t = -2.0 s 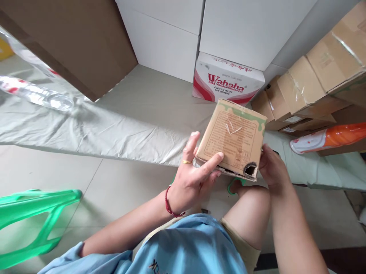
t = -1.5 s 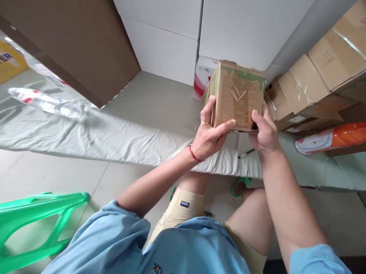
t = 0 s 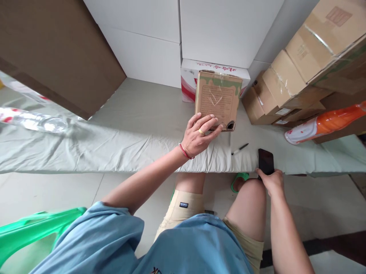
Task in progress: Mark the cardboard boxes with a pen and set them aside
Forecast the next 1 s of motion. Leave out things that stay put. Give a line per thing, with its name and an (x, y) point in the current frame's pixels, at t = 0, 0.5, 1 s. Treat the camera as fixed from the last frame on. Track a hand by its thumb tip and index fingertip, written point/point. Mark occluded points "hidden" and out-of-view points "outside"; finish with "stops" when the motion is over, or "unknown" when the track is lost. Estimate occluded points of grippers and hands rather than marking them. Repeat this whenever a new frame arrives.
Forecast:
black smartphone: (266, 164) (245, 148) (238, 145)
right hand: (255, 167)/(267, 167) (228, 164)/(256, 148) (220, 159)/(251, 145)

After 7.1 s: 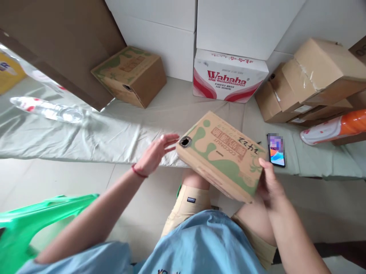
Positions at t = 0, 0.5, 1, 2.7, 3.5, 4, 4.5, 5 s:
coconut cardboard box numbered 2422: (223, 155) (215, 156) (235, 161) (223, 181) (234, 177) (233, 186) (232, 171) (231, 145)
left hand: (165, 134)/(179, 136) (171, 160)/(179, 159) (201, 178)/(199, 162) unknown
right hand: (257, 157)/(245, 154) (250, 162)/(241, 161) (265, 174)/(258, 172) (269, 207)/(280, 186) (286, 202)/(274, 187) (264, 197)/(260, 190) (275, 209)/(267, 203) (254, 180)/(256, 166)

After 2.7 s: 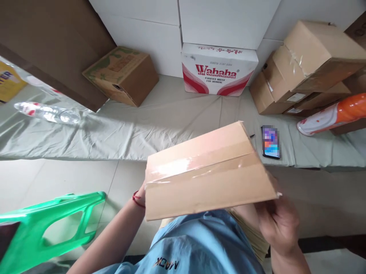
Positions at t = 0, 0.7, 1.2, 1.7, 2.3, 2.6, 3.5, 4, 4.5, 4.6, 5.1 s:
coconut cardboard box numbered 2422: (209, 172) (221, 168) (222, 178) (219, 163) (219, 137) (217, 142) (218, 140) stops
pen: (252, 136) (252, 136) (252, 136) (252, 136) (252, 136) (252, 136) (279, 114) (204, 146) (206, 145) (205, 145) (207, 142)
right hand: (253, 196)/(261, 174) (273, 191)/(263, 177) (254, 188)/(251, 181) (262, 199)/(255, 193) (242, 171)/(246, 158) (244, 164)/(242, 157) (263, 112)/(267, 115) (187, 149)/(186, 148) (190, 152)/(190, 157) (190, 152)/(190, 157) (191, 149)/(191, 153)

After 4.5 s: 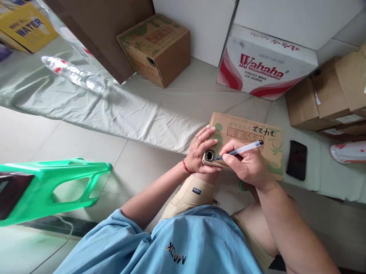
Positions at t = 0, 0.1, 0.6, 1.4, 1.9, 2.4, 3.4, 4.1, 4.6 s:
pen: (240, 150) (239, 150) (240, 146) (236, 147) (241, 146) (236, 149) (234, 153) (311, 167) hidden
left hand: (221, 175)/(218, 142) (221, 174)/(218, 142) (220, 175)/(218, 142) (221, 175)/(218, 142) (221, 175)/(217, 142) (220, 176)/(217, 142) (221, 175)/(217, 142) (229, 172)/(221, 142) (202, 168)/(202, 162)
right hand: (224, 155)/(222, 160) (223, 155)/(222, 161) (224, 152)/(223, 156) (219, 150)/(218, 151) (223, 150)/(223, 153) (218, 152)/(216, 154) (218, 159)/(216, 161) (300, 162)/(300, 170) (286, 163)/(306, 166)

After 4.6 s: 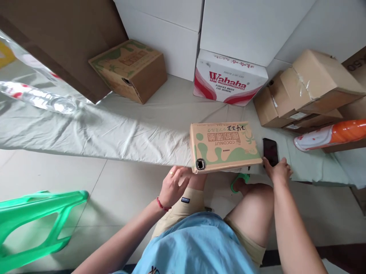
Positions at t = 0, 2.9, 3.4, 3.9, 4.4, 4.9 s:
coconut cardboard box numbered 2422: (225, 146) (225, 146) (225, 146) (196, 155) (133, 148) (102, 112)
black smartphone: (271, 151) (280, 161) (270, 157) stops
left hand: (189, 176)/(188, 170) (189, 186)/(187, 193) (171, 151)/(177, 154) (154, 159)/(163, 152) (99, 159)/(110, 155) (69, 129)/(89, 137)
right hand: (263, 158)/(279, 158) (268, 164)/(287, 163) (266, 149)/(267, 151) (227, 161)/(228, 144) (216, 169)/(212, 152) (227, 177)/(221, 175)

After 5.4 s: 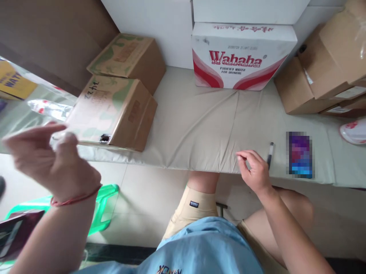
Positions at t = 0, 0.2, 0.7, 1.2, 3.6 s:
left hand: (74, 136)/(58, 126) (174, 106)/(171, 102) (162, 83)/(161, 83) (176, 120)/(176, 108) (164, 152)/(167, 137)
right hand: (239, 158)/(234, 157) (233, 158)/(226, 156) (235, 158)/(227, 155) (235, 157)/(228, 155) (351, 27)/outside

